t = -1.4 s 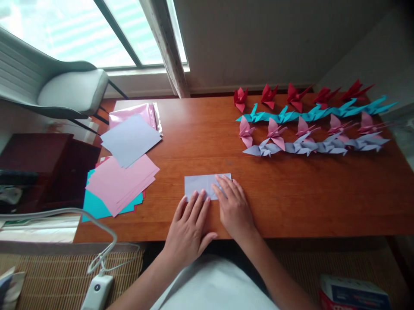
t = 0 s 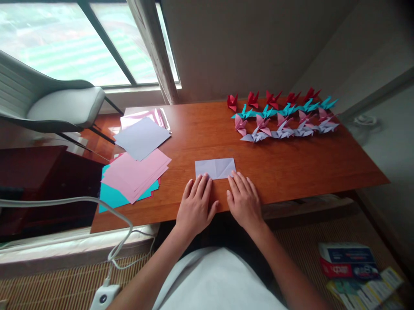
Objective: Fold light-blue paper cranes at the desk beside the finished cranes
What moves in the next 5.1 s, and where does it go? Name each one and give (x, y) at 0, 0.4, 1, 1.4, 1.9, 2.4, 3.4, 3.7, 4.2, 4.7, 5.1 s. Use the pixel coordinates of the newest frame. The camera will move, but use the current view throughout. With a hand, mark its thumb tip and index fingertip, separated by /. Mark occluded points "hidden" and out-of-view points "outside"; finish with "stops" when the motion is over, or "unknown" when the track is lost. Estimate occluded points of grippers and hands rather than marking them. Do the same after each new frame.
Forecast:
light-blue creased origami sheet: (215, 169) (215, 169) (215, 169) (215, 169) (215, 169) (215, 170) (206, 149) (213, 157) (210, 170) (211, 160) (209, 158)
left hand: (216, 201)/(212, 180) (216, 202)/(213, 180) (217, 203)/(212, 181) (215, 202)/(213, 180) (217, 202)/(213, 180) (214, 202)/(212, 179) (202, 151)/(204, 153) (205, 152)/(206, 157) (196, 148)/(197, 157) (203, 151)/(203, 162) (204, 152)/(201, 164)
right hand: (229, 190)/(228, 175) (233, 192)/(234, 174) (234, 194)/(237, 174) (234, 195)/(236, 175) (233, 194)/(237, 174) (217, 163)/(217, 157) (212, 140)/(215, 143) (212, 140)/(210, 139) (206, 157)/(209, 157) (209, 143)/(214, 148) (211, 141)/(215, 146)

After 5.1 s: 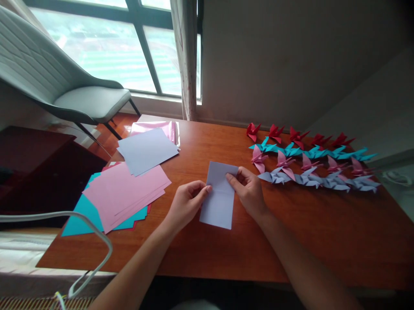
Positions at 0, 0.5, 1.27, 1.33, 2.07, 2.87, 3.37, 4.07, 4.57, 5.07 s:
light-blue creased origami sheet: (219, 195) (216, 174) (218, 177) (219, 179) (212, 182) (213, 182) (215, 180) (214, 180) (212, 182) (215, 186)
left hand: (215, 187)/(208, 200) (208, 182)/(204, 194) (208, 186)/(208, 174) (211, 188)/(210, 174) (198, 184)/(197, 183) (201, 182)/(201, 181) (200, 180)/(205, 179) (201, 180)/(206, 180) (202, 183)/(206, 174) (208, 187)/(209, 175)
right hand: (226, 175)/(229, 180) (238, 166)/(230, 172) (227, 178)/(224, 181) (225, 180)/(222, 184) (229, 174)/(224, 174) (230, 173)/(223, 174) (236, 166)/(222, 173) (233, 172)/(223, 173) (226, 182)/(219, 174) (229, 183)/(217, 175)

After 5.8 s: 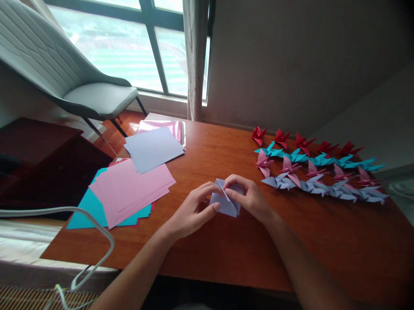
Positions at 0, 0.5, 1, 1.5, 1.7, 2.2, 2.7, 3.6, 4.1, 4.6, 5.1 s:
light-blue creased origami sheet: (224, 199) (220, 194) (217, 186) (216, 176) (217, 176) (225, 189) (225, 189) (220, 186) (232, 198) (226, 199) (222, 207)
left hand: (222, 205)/(227, 201) (217, 196)/(219, 192) (215, 189)/(210, 169) (212, 193)/(211, 169) (211, 197)/(214, 168) (202, 192)/(206, 164) (208, 184)/(211, 184) (204, 180)/(209, 183) (201, 179)/(202, 181) (235, 225)/(228, 211) (211, 221)/(214, 217)
right hand: (225, 192)/(224, 191) (226, 188)/(222, 183) (232, 179)/(227, 169) (232, 188)/(229, 167) (235, 186)/(230, 168) (245, 177)/(242, 162) (240, 171)/(238, 184) (237, 180)/(231, 181) (233, 182)/(238, 187) (233, 187)/(234, 181) (235, 188)/(234, 184)

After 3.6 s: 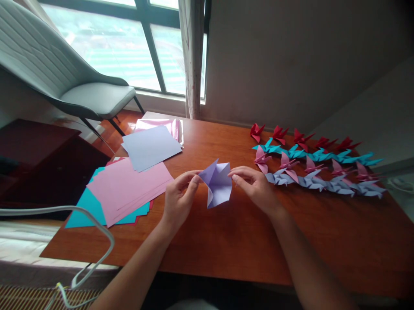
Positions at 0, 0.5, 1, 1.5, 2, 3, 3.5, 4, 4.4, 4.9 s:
light-blue creased origami sheet: (217, 183) (230, 194) (224, 195) (220, 204) (219, 206) (222, 209) (226, 212) (221, 209) stops
left hand: (200, 177)/(206, 180) (198, 176)/(199, 178) (232, 221)/(226, 208) (209, 217)/(212, 214) (212, 208)/(219, 194) (222, 204)/(221, 179) (223, 205)/(229, 189) (238, 238)/(245, 215) (233, 241)/(243, 211) (235, 236)/(243, 208)
right hand: (234, 177)/(228, 178) (231, 179)/(236, 183) (231, 183)/(231, 178) (233, 185)/(232, 181) (231, 188)/(233, 184) (236, 192)/(236, 187) (236, 191)/(235, 188) (239, 189)/(236, 188) stops

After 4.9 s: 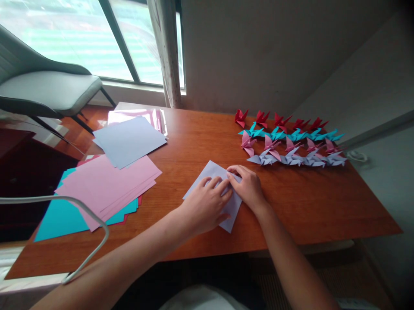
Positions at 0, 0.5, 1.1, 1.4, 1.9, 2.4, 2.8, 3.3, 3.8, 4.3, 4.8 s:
left hand: (229, 217)/(234, 191) (219, 196)/(219, 176) (214, 192)/(214, 171) (214, 192)/(213, 172) (211, 186)/(210, 169) stops

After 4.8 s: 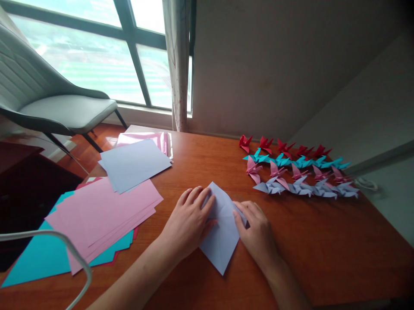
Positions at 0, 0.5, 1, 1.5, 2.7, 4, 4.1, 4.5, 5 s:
left hand: (216, 219)/(217, 198) (215, 216)/(217, 199) (215, 214)/(212, 188) (217, 216)/(212, 186) (217, 215)/(214, 186) (218, 229)/(223, 211) (218, 231)/(222, 212) (222, 238)/(223, 210) (222, 238)/(223, 211)
right hand: (237, 212)/(232, 203) (236, 215)/(230, 203) (236, 219)/(228, 203) (238, 223)/(226, 207) (234, 227)/(219, 216) (235, 228)/(219, 214) (234, 229)/(219, 214) (232, 203)/(226, 197) (214, 182)/(217, 185)

